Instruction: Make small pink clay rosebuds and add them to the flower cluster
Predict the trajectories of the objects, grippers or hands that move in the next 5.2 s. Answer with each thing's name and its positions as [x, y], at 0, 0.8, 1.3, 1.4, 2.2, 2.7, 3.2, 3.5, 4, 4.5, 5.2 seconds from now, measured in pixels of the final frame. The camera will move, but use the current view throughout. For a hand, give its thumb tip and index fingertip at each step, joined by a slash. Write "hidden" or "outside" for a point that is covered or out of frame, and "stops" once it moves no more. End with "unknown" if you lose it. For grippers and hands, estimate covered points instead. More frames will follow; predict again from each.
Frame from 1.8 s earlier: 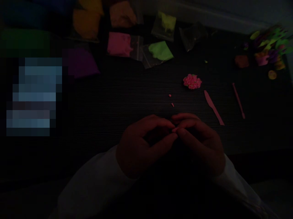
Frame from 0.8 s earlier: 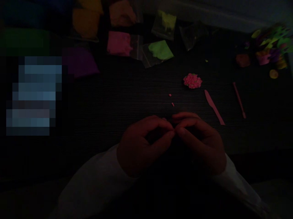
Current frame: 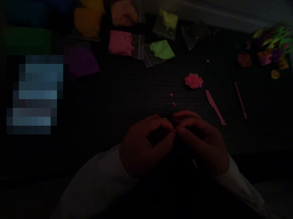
small pink clay petal: [175, 130] [176, 129] [175, 128] [175, 128] [175, 128] [176, 127] [175, 127] [175, 128] [177, 126] [177, 126] [172, 120]
left hand: [173, 135]/[174, 133] [175, 136]/[176, 132] [174, 135]/[175, 132] [174, 134]/[175, 133] [173, 131]/[173, 129] [174, 132]/[174, 128] [173, 130]/[174, 129] [174, 131]/[173, 129] [174, 131]/[175, 124] [174, 131]/[174, 128] [157, 133]/[160, 128]
right hand: [180, 131]/[178, 129] [180, 129]/[178, 128] [181, 130]/[178, 128] [180, 130]/[178, 129] [178, 132]/[177, 129] [177, 132]/[177, 130] [177, 132]/[176, 130] [177, 132]/[175, 130] [180, 129]/[176, 127] [182, 129]/[179, 126] [178, 123]/[176, 120]

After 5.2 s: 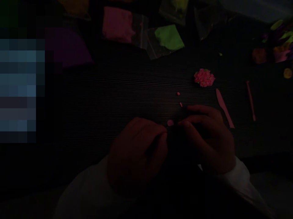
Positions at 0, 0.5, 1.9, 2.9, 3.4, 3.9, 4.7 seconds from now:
small pink clay petal: [180, 123] [174, 122] stops
left hand: [163, 138]/[166, 132] [163, 139]/[166, 134] [164, 138]/[166, 135] [166, 139]/[172, 127] [166, 138]/[174, 122] [164, 134]/[173, 118] [162, 125]/[163, 116]
right hand: [186, 127]/[183, 123] [180, 125]/[179, 121] [182, 125]/[178, 119] [190, 126]/[185, 117] [186, 131]/[177, 119] [191, 131]/[182, 122] [189, 108]/[183, 104]

